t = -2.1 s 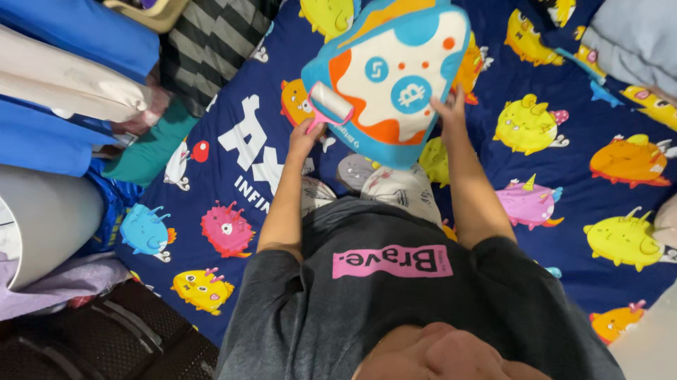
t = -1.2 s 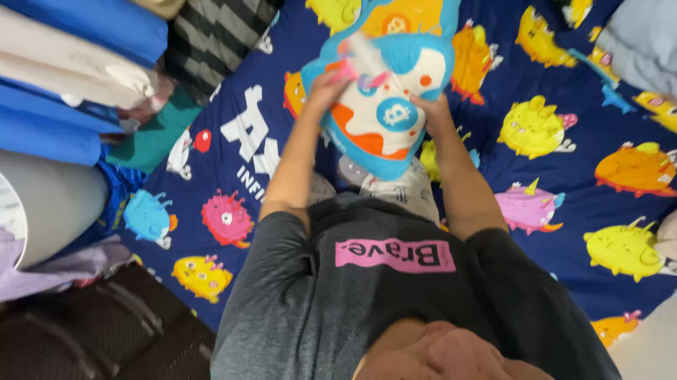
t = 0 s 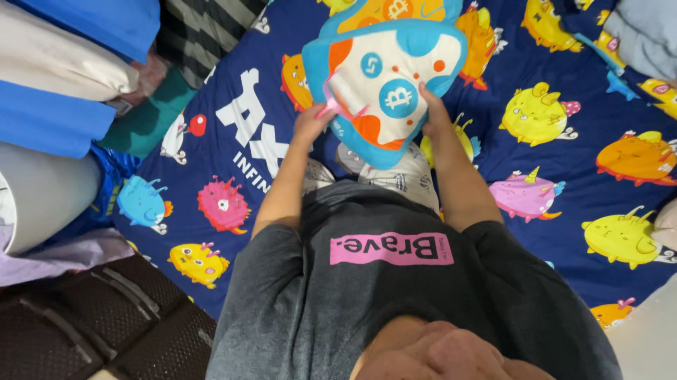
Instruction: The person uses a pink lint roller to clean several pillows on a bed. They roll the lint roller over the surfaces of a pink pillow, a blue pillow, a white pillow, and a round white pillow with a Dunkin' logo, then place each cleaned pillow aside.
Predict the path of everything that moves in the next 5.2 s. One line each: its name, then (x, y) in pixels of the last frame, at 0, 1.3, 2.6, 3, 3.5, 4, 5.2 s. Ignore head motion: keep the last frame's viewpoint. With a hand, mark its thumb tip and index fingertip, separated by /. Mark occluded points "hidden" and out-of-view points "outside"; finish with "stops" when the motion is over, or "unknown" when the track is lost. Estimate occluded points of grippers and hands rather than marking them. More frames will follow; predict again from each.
pink lint roller: (345, 97) (309, 79) (435, 95) (296, 90) (340, 102) (318, 127) (291, 98)
blue and white triangular pillow: (386, 87) (365, 50) (423, 119) (367, 111) (356, 94) (366, 94) (341, 128)
left hand: (338, 111)/(331, 106) (292, 100)/(296, 95) (403, 100)/(396, 103) (281, 109)/(286, 116) (327, 111)/(327, 109) (315, 133)/(310, 131) (282, 97)/(280, 101)
right hand: (420, 87)/(412, 83) (415, 60)/(416, 40) (470, 93)/(474, 79) (408, 81)/(407, 59) (424, 65)/(416, 51) (421, 72)/(424, 58) (398, 115)/(396, 93)

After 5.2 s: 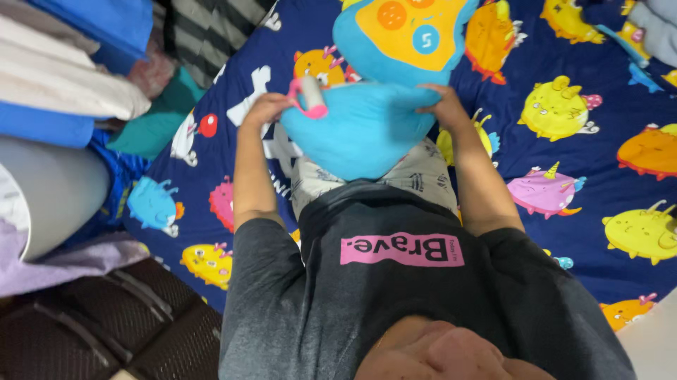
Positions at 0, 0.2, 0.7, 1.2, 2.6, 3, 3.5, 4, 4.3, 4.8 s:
pink lint roller: (309, 97) (357, 66) (334, 58) (329, 50) (337, 61) (411, 106) (395, 123) (368, 133) (424, 122) (426, 64)
blue and white triangular pillow: (360, 127) (360, 113) (396, 80) (392, 70) (397, 76) (390, 84) (393, 74) (395, 78) (394, 75) (394, 81)
left hand: (300, 96)/(298, 100) (328, 74)/(325, 71) (325, 78)/(321, 82) (334, 65)/(341, 75) (341, 85)/(348, 88) (400, 125)/(391, 122) (386, 140)/(380, 133) (362, 147)/(355, 144) (407, 138)/(397, 131) (408, 82)/(394, 83)
right hand: (419, 112)/(418, 90) (420, 84)/(419, 62) (409, 99)/(413, 57) (387, 102)/(385, 43) (396, 88)/(390, 63) (394, 64)/(397, 55) (390, 60)/(401, 43) (392, 64)/(388, 60) (405, 64)/(397, 58) (469, 46)/(466, 38)

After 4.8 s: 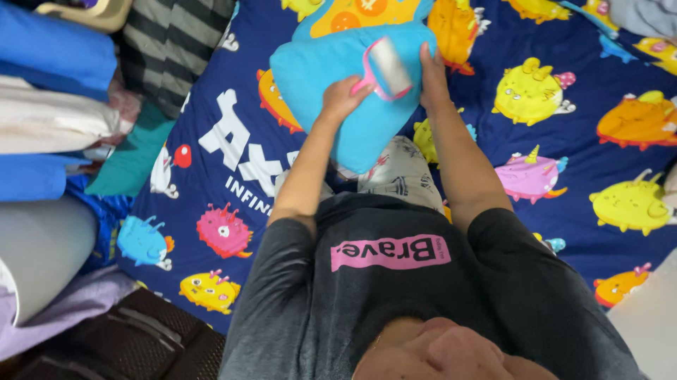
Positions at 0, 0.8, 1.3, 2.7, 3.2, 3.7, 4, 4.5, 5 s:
pink lint roller: (386, 70) (372, 68) (370, 62) outside outside outside outside (337, 22) (332, 43)
blue and white triangular pillow: (358, 90) (355, 97) (362, 92) (485, 41) outside outside outside outside outside
blue and yellow pizza pillow: (365, 13) (365, 13) (365, 13) (365, 13) (365, 13) (365, 13) (365, 13) (383, 13) (394, 70)
left hand: (370, 90)/(357, 92) (356, 86)/(348, 86) (354, 85)/(344, 89) (404, 46)/(381, 42) outside outside outside (342, 44)/(339, 44) (340, 59)/(339, 52)
right hand: (427, 45)/(424, 36) (428, 52)/(417, 50) (384, 107)/(399, 87) (518, 129)/(505, 105) (653, 34)/(644, 18) outside outside (392, 65)/(417, 50) (466, 56)/(450, 54)

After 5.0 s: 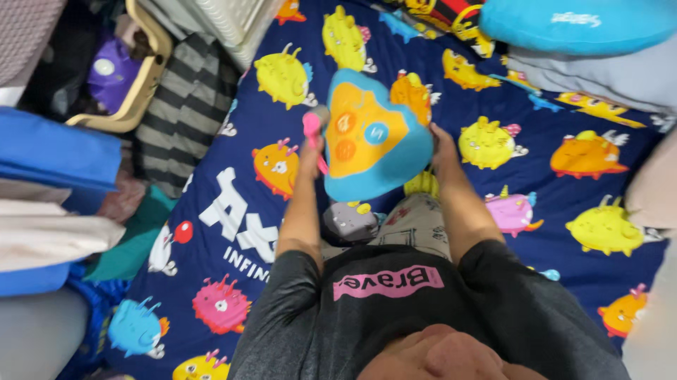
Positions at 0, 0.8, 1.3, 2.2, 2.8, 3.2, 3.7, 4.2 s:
pink lint roller: (315, 123) (420, 74) outside outside (351, 16) (87, 165) outside outside
blue and yellow pizza pillow: (368, 137) (487, 68) outside outside outside hidden hidden hidden
left hand: (323, 135)/(321, 130) (434, 101)/(432, 87) outside (568, 19)/(567, 9) (352, 44)/(350, 43) (109, 183)/(110, 177) (5, 258)/(3, 250) outside
right hand: (426, 122)/(413, 122) (486, 143)/(511, 128) outside (592, 36)/(641, 12) (339, 55)/(334, 45) (149, 191)/(135, 183) (69, 223)/(49, 223) outside

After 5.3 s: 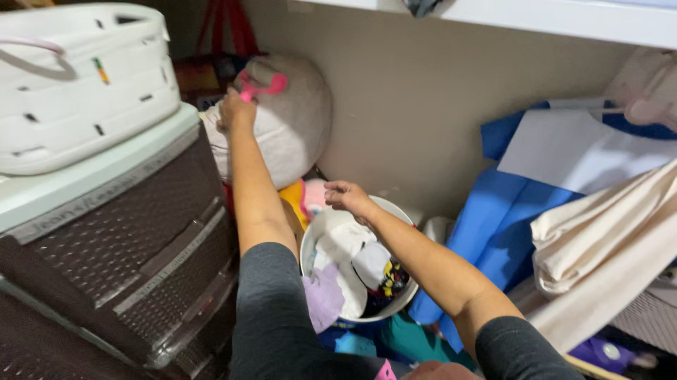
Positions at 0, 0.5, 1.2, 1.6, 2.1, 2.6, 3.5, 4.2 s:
pink lint roller: (262, 83) (390, 122) outside outside outside outside outside outside
round white plush pillow: (273, 121) (370, 178) outside outside outside outside outside outside
left hand: (256, 98)/(241, 94) (362, 128)/(362, 125) outside outside outside outside outside outside
right hand: (328, 195)/(325, 186) (414, 214)/(460, 178) outside outside outside outside outside outside

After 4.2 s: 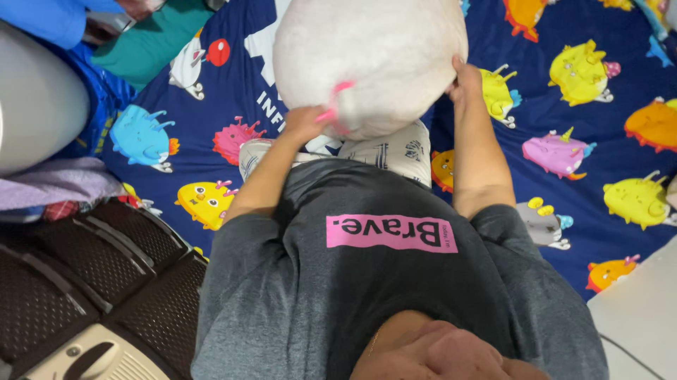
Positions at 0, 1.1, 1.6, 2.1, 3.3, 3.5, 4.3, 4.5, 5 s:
pink lint roller: (344, 108) (349, 40) (297, 54) (296, 71) (358, 7) (318, 79) (367, 85) (400, 108) (306, 74)
round white plush pillow: (370, 55) (392, 53) (395, 54) (392, 52) (398, 51) (398, 53) (392, 69) (395, 66) (392, 60)
left hand: (335, 120)/(330, 112) (338, 63)/(332, 58) (294, 67)/(294, 66) (289, 66)/(287, 69) (343, 15)/(339, 19) (305, 72)/(301, 77) (354, 99)/(350, 93) (381, 117)/(379, 112) (291, 88)/(299, 91)
right hand: (454, 49)/(447, 50) (461, 25)/outside (405, 59)/(424, 31) (401, 59)/(421, 33) (404, 59)/(423, 34) (404, 58)/(422, 32) (436, 46)/(429, 38) (427, 62)/(421, 52) (365, 101)/(372, 69)

